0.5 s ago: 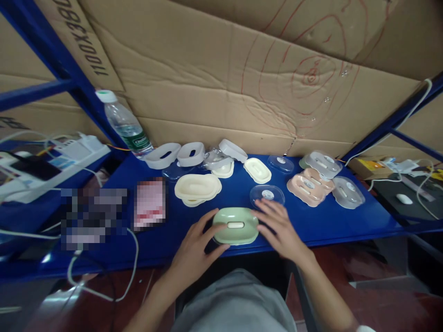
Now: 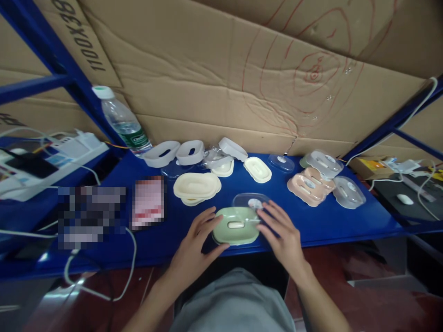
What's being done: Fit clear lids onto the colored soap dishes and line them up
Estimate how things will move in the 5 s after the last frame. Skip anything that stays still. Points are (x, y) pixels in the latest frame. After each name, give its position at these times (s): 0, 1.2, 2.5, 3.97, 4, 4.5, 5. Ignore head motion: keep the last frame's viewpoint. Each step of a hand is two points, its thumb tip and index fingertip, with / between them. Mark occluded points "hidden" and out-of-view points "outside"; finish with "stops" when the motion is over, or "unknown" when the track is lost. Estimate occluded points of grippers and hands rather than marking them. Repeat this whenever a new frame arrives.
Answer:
green soap dish: (236, 226) (240, 227) (281, 195) stops
clear lid with sticker: (253, 204) (237, 218) (287, 191) stops
cream soap dish base: (198, 185) (198, 185) (211, 209) (220, 231) (221, 231) hidden hidden
gray slotted soap dish: (233, 148) (233, 148) (233, 148) (219, 216) stops
left hand: (222, 239)/(222, 218) (224, 240)/(229, 226) (209, 227)/(216, 219) (215, 233)/(219, 219) stops
right hand: (261, 226)/(257, 210) (252, 241)/(247, 222) (234, 182)/(225, 173) (231, 224)/(218, 216) (232, 219)/(219, 209) (235, 162)/(240, 148) (230, 159)/(231, 144)

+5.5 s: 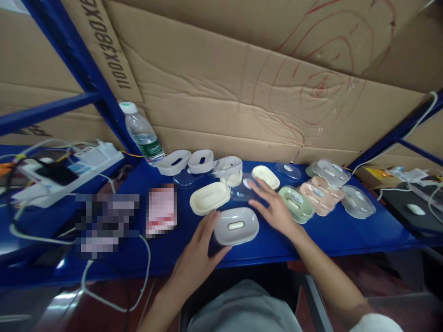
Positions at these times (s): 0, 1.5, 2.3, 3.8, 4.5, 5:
cream soap dish base: (210, 197) (210, 197) (210, 197) (229, 220) stops
gray slotted soap dish: (236, 226) (311, 216) (344, 219) stops
gray slotted soap dish: (228, 168) (228, 168) (228, 168) (228, 168) (231, 168) (238, 172)
clear lid with sticker: (244, 187) (317, 213) (347, 214) stops
clear lid with sticker: (221, 168) (221, 168) (221, 168) (221, 168) (225, 167) (234, 170)
left hand: (224, 244)/(219, 214) (224, 243)/(224, 219) (221, 236)/(223, 222) (218, 238)/(225, 226) (221, 239)/(222, 235) (220, 237)/(221, 235)
right hand: (250, 201)/(248, 182) (314, 238)/(330, 220) (344, 231)/(355, 216) (250, 189)/(253, 174) (220, 177)/(222, 163) (236, 186)/(240, 164)

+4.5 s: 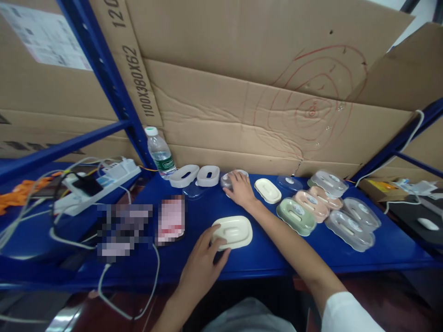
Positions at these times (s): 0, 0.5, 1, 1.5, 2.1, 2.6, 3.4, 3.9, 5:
cream soap dish base: (232, 232) (233, 231) (232, 231) (228, 242) hidden hidden hidden hidden hidden
gray slotted soap dish: (235, 180) (242, 184) (245, 187) (231, 225) (232, 231) (230, 230) (233, 231) (232, 230) (236, 233)
clear lid with sticker: (229, 180) (238, 182) (223, 191) (223, 191) (223, 193) (232, 224) (234, 226) (234, 225) (239, 229)
left hand: (225, 248)/(226, 245) (224, 247)/(225, 244) (226, 247)/(226, 233) (226, 246)/(224, 225) (226, 245)/(225, 232) (228, 246)/(219, 219) (227, 246)/(222, 223) (226, 244)/(220, 222) (229, 248)/(224, 225)
right hand: (225, 188)/(226, 176) (239, 198)/(244, 176) (245, 194)/(238, 185) (231, 249)/(220, 238) (217, 210)/(215, 204) (255, 215)/(251, 219) (246, 238)/(239, 224) (247, 229)/(240, 210) (242, 218)/(238, 197)

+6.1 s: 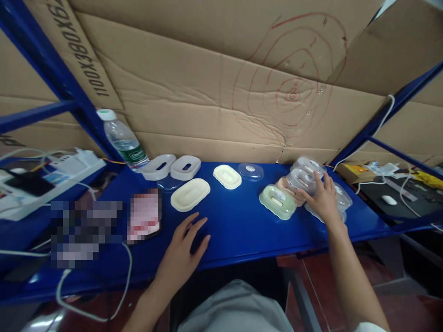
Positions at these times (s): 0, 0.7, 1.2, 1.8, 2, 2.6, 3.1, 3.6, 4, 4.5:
cream soap dish base: (190, 195) (208, 214) (207, 216) (208, 227) (211, 230) hidden hidden hidden hidden hidden
gray slotted soap dish: (186, 167) (186, 167) (184, 168) (207, 207) (210, 213) (208, 216) stops
clear lid with sticker: (251, 172) (251, 172) (251, 172) (251, 172) (251, 172) (251, 172) (241, 174) (210, 185) (206, 212) (209, 211)
left hand: (206, 237)/(205, 220) (202, 229)/(204, 226) (200, 231)/(204, 227) (199, 229)/(193, 209) (201, 231)/(201, 219) (201, 230)/(201, 228) (201, 231)/(201, 227) (201, 229)/(190, 205) (201, 229)/(195, 209) (200, 228)/(197, 209)
right hand: (299, 188)/(315, 172) (228, 194)/(227, 186) (185, 185)/(185, 169) (230, 215)/(221, 210) (224, 224)/(216, 212) (228, 187)/(228, 176) (241, 186)/(236, 171) (225, 195)/(217, 183) (217, 231)/(208, 221) (218, 232)/(210, 211)

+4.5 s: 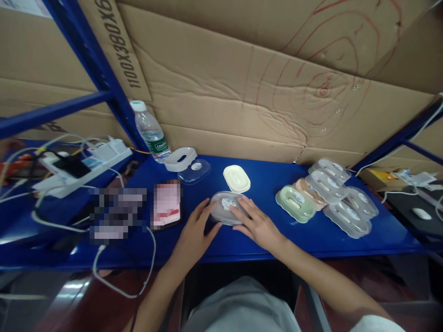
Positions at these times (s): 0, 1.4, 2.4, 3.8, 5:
cream soap dish base: (237, 178) (237, 178) (239, 177) (233, 187) (233, 187)
gray slotted soap dish: (228, 210) (268, 170) (273, 173) stops
gray slotted soap dish: (181, 159) (181, 159) (181, 159) (181, 159) (228, 169)
clear lid with sticker: (228, 205) (266, 165) (272, 168) (277, 170) (277, 170)
clear lid with sticker: (195, 171) (195, 171) (195, 171) (214, 170) hidden
left hand: (218, 221)/(216, 202) (224, 199)/(225, 188) (231, 182)/(231, 179) (217, 175)/(217, 168) (222, 173)/(229, 170)
right hand: (235, 227)/(229, 206) (267, 174)/(270, 164) (268, 179)/(275, 163) (250, 195)/(238, 192) (240, 195)/(243, 169)

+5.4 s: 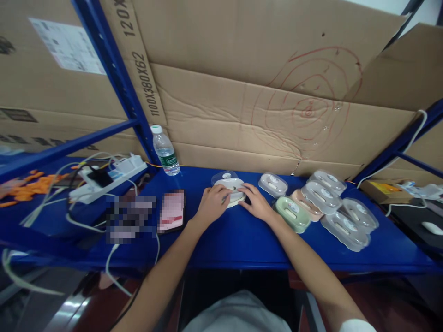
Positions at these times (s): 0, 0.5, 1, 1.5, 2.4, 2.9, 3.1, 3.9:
clear lid with sticker: (226, 177) (226, 177) (226, 177) (226, 177) (225, 176) (233, 190) stops
left hand: (228, 196)/(232, 193) (231, 203)/(229, 196) (229, 206)/(229, 200) (230, 205)/(229, 201) (222, 181)/(218, 174) (228, 192)/(227, 183) (230, 195)/(229, 185) (230, 196)/(227, 187)
right hand: (240, 202)/(237, 190) (241, 202)/(236, 192) (241, 202)/(236, 194) (241, 202)/(236, 195) (237, 207)/(238, 200) (240, 200)/(244, 179) (241, 200)/(240, 183) (242, 200)/(239, 184)

